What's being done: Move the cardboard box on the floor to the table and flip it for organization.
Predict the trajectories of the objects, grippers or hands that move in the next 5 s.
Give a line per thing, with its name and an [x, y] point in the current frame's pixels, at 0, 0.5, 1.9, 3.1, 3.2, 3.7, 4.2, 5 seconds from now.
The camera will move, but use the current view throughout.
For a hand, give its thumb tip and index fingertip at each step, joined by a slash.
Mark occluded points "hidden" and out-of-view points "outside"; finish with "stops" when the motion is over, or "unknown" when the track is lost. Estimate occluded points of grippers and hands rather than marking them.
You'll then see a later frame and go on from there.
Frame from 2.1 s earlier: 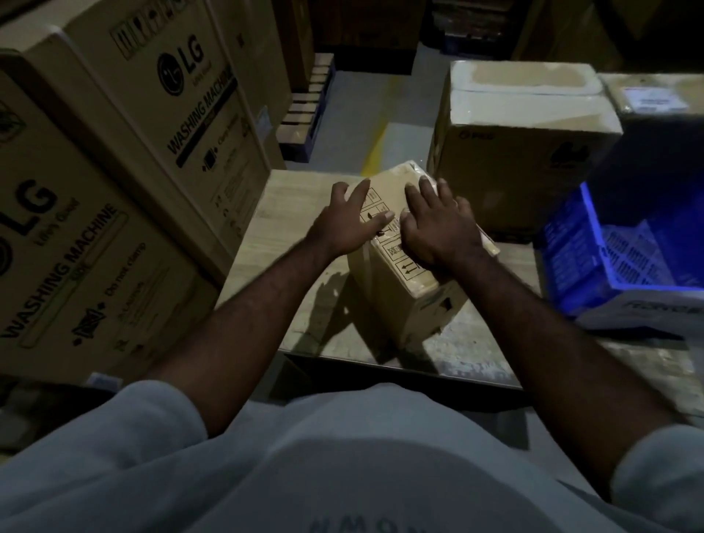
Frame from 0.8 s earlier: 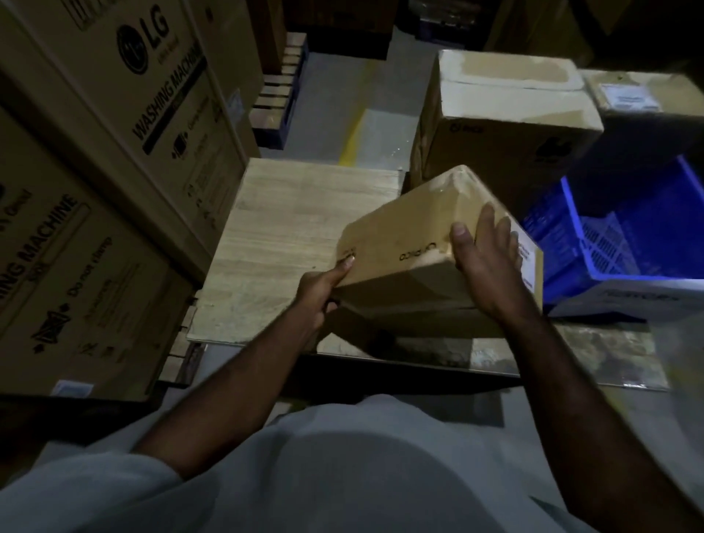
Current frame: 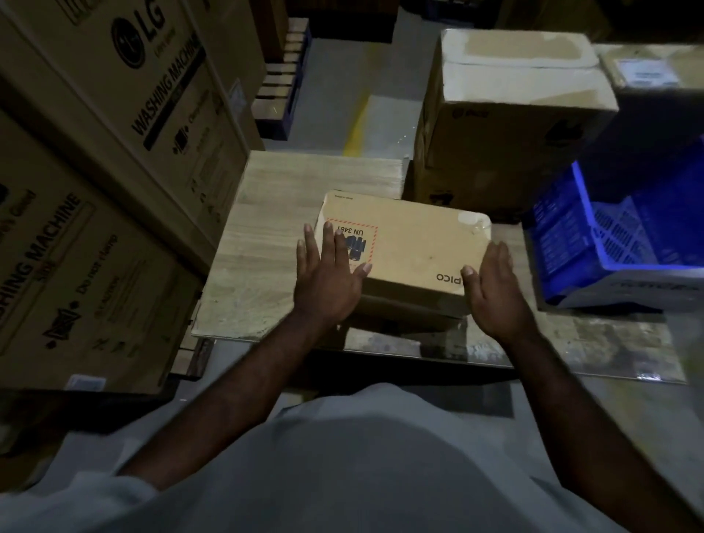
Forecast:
brown PICO box with barcode labels and a tear: [401, 255] [403, 252] [399, 253] [421, 243] stops
left hand: [364, 260]/[334, 227] [384, 280]/[340, 231] [351, 233]/[323, 236] [398, 281]/[394, 216] [397, 281]/[389, 216] [404, 285]/[389, 220] [408, 215]/[390, 176] [396, 215]/[372, 184]
right hand: [465, 268]/[485, 244] [411, 290]/[448, 251] [437, 257]/[474, 231] [470, 268]/[494, 223] [445, 272]/[476, 218] [439, 290]/[461, 228] [438, 219]/[464, 180] [435, 211]/[458, 181]

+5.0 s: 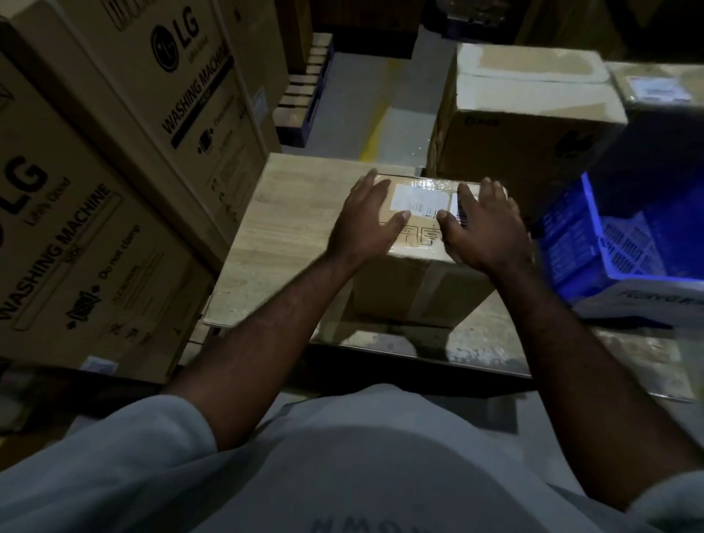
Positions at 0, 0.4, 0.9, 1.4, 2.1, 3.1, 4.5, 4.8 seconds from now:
brown PICO box with barcode labels and a tear: [424, 244] [444, 243] [485, 237] [472, 236] [404, 248] [405, 255] [402, 253] [373, 243]
left hand: [405, 212]/[384, 183] [399, 193]/[395, 190] [431, 252]/[410, 242] [429, 251]/[399, 235] [375, 253]/[358, 221] [379, 247]/[362, 212] [411, 288]/[394, 238] [417, 287]/[399, 221]
right hand: [442, 210]/[466, 183] [443, 210]/[459, 184] [481, 224]/[507, 186] [524, 213]/[552, 182] [451, 263]/[475, 232] [435, 252]/[458, 220] [465, 268]/[474, 256] [453, 252]/[436, 234]

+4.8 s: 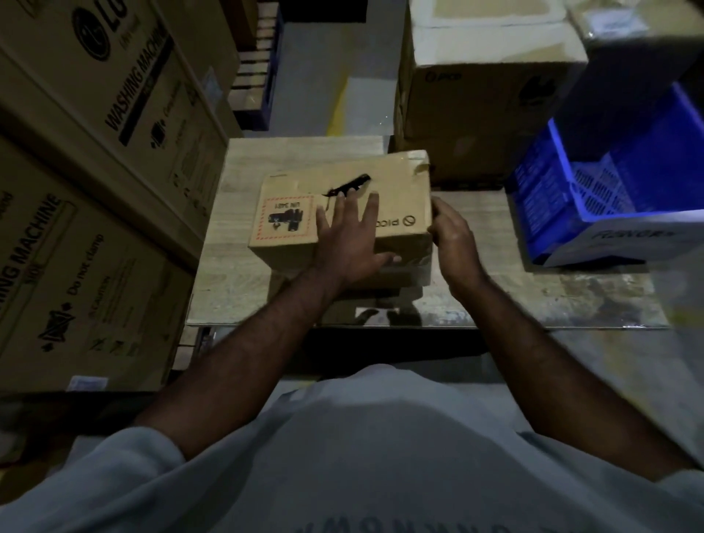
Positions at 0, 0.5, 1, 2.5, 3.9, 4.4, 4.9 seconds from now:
brown PICO box with barcode labels and a tear: [347, 218] [294, 206] [270, 202] [414, 198] outside outside outside
left hand: [398, 257]/[370, 192] [323, 243]/[294, 179] [298, 236]/[250, 176] [398, 212]/[346, 156] [658, 113]/outside unknown
right hand: [428, 215]/[409, 200] [397, 205]/[380, 187] [359, 191]/[357, 196] [483, 180]/[479, 179] outside unknown

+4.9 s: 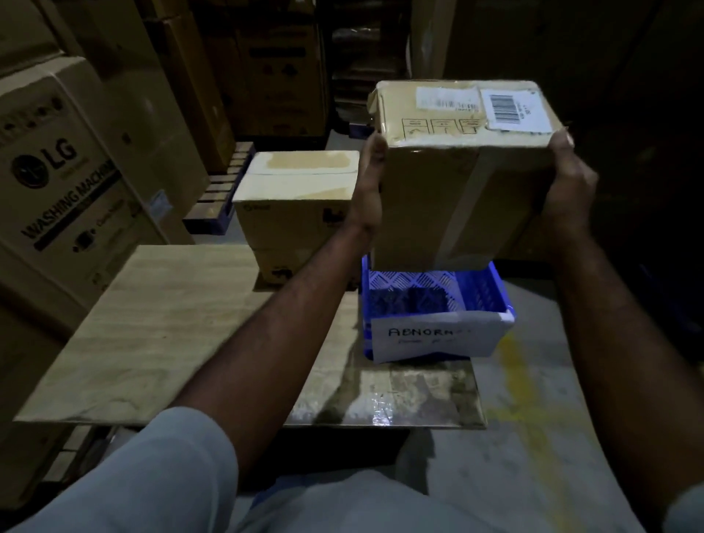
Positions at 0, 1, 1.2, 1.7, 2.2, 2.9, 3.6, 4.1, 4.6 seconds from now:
brown PICO box with barcode labels and a tear: [462, 174] [424, 243] [424, 246] [422, 243] [425, 246] [427, 246] hidden hidden hidden
left hand: [394, 156]/[401, 160] [376, 222]/[372, 224] [379, 226]/[376, 226] [375, 218]/[370, 226] [388, 265]/[369, 252] [331, 389]/[325, 390] outside outside outside
right hand: [555, 139]/[536, 141] [475, 228]/[468, 223] [473, 232]/[467, 225] [470, 224]/[469, 220] [458, 249]/[473, 250] [366, 361]/[352, 361] outside outside outside

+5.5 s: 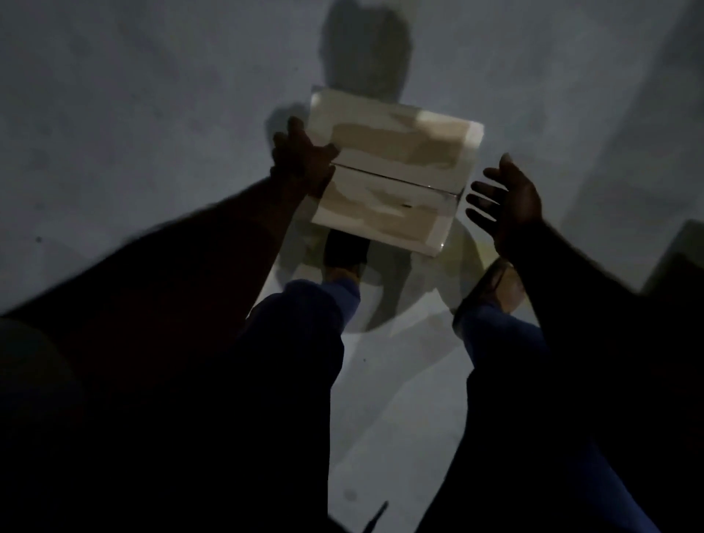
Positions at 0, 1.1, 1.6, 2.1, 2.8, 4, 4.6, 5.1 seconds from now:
cardboard box with peeled white patches: [394, 174] [450, 133] hidden hidden hidden outside outside outside
left hand: [340, 144]/[300, 126] [310, 25]/[272, 54] unknown
right hand: [497, 158]/[478, 174] outside/[565, 135] unknown

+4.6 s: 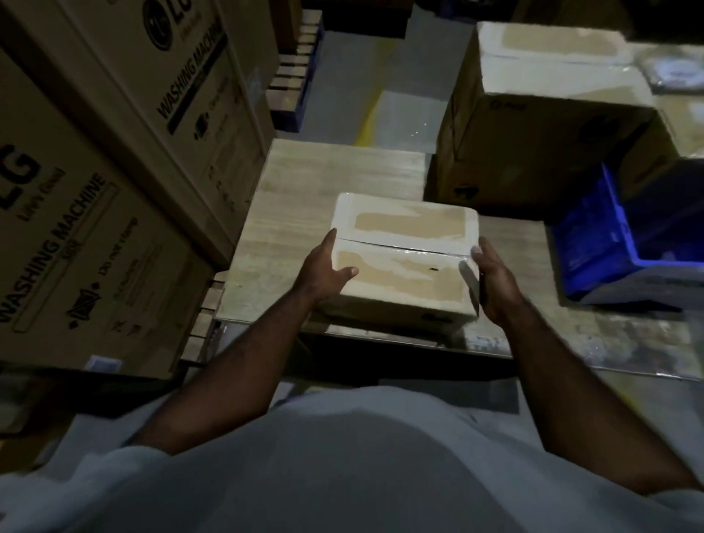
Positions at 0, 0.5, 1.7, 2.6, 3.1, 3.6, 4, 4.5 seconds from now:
cardboard box with peeled white patches: [404, 259] [405, 259] [401, 261] [409, 242] [407, 234] [409, 234] [408, 232] [416, 234]
left hand: [356, 270]/[331, 230] [351, 268]/[326, 239] [342, 299]/[329, 291] [360, 215]/[324, 181] [348, 215]/[339, 213] [356, 244]/[329, 224] [353, 251]/[334, 254] [347, 203]/[332, 215]
right hand: [465, 253]/[467, 242] [461, 270]/[464, 251] [447, 320]/[464, 277] [478, 221]/[483, 199] [476, 211]/[480, 191] [495, 231]/[498, 221] [456, 274]/[463, 254] [485, 229]/[484, 230]

